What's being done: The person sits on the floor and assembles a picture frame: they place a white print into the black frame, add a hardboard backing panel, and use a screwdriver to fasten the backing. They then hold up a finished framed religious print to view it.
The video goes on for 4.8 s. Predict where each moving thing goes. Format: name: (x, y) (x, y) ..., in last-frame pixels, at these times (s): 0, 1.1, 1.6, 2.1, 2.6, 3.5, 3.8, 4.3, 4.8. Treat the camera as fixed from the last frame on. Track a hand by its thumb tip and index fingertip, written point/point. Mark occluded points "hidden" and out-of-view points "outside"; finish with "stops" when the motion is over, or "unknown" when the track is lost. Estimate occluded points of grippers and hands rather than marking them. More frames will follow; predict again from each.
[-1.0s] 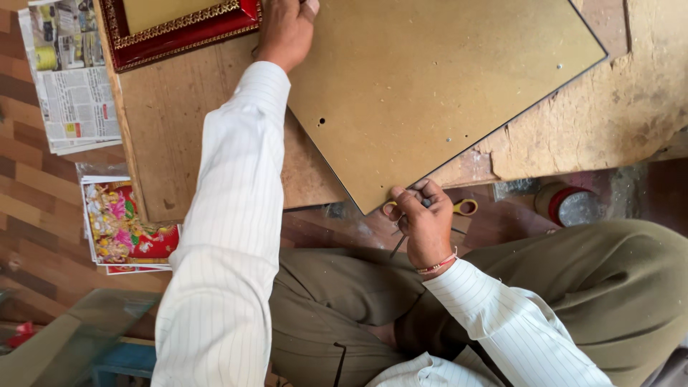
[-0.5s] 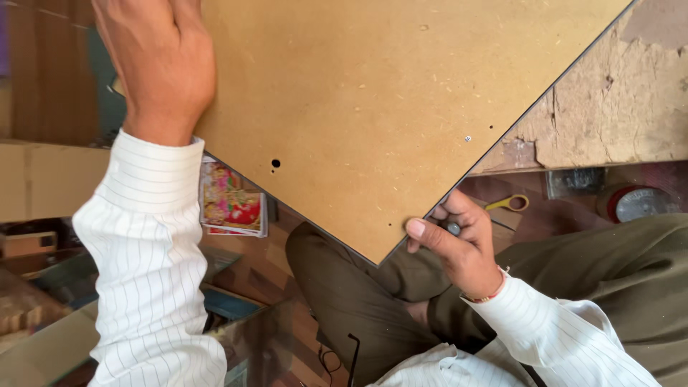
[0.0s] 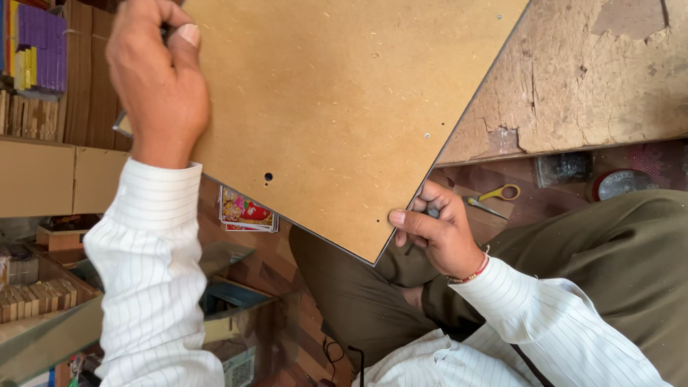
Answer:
black picture frame with hardboard backing: (339, 86) (335, 94) (342, 97) (313, 136) (316, 133) (336, 101) (375, 83) (473, 100) (465, 100)
small black-handled screwdriver: (427, 218) (428, 215) (432, 213) (461, 256) (507, 325) (490, 302) (490, 284) (506, 282) (511, 286)
left hand: (179, 40)/(177, 38) (181, 62)/(180, 57) (202, 69)/(201, 66) (121, 92)/(119, 88) unknown
right hand: (398, 217)/(390, 193) (395, 215)/(386, 189) (400, 215)/(391, 188) (450, 304)/(436, 248) (459, 323)/(453, 278) (442, 298)/(430, 261) (443, 275)/(437, 237) (470, 246)/(478, 244) (471, 252)/(478, 262)

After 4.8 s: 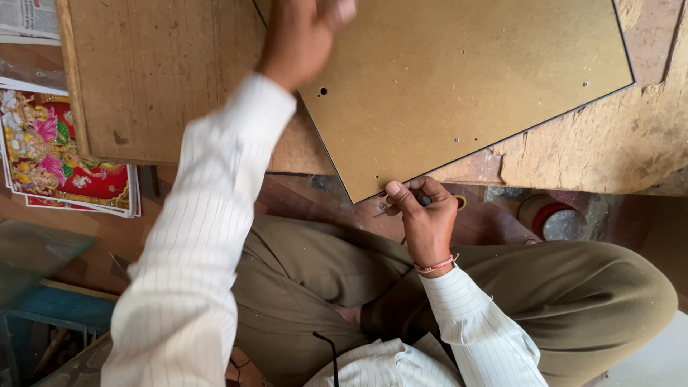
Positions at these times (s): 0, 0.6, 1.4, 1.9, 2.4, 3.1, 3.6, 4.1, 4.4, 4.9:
black picture frame with hardboard backing: (441, 54) (444, 60) (442, 65) (442, 69) (441, 72) (440, 48) (429, 31) (426, 30) (432, 28) (424, 38)
small black-handled screwdriver: (418, 210) (406, 212) (397, 211) (396, 209) (394, 211) (428, 209) (445, 221) (424, 180) (424, 174) (409, 173)
left hand: (354, 33)/(342, 24) (371, 164)/(368, 161) (363, 167)/(358, 166) (359, 166)/(359, 165) (358, 164)/(358, 164) (370, 140)/(369, 134) (426, 199)/(434, 182) (406, 142)/(406, 122) (415, 138)/(416, 119) (406, 143)/(403, 135)
right hand: (392, 184)/(395, 192) (382, 187)/(380, 191) (371, 189)/(371, 192) (368, 188)/(368, 191) (366, 188)/(366, 191) (434, 182)/(440, 159) (451, 225)/(457, 194) (437, 193)/(438, 192) (438, 186)/(435, 184) (428, 201)/(408, 196)

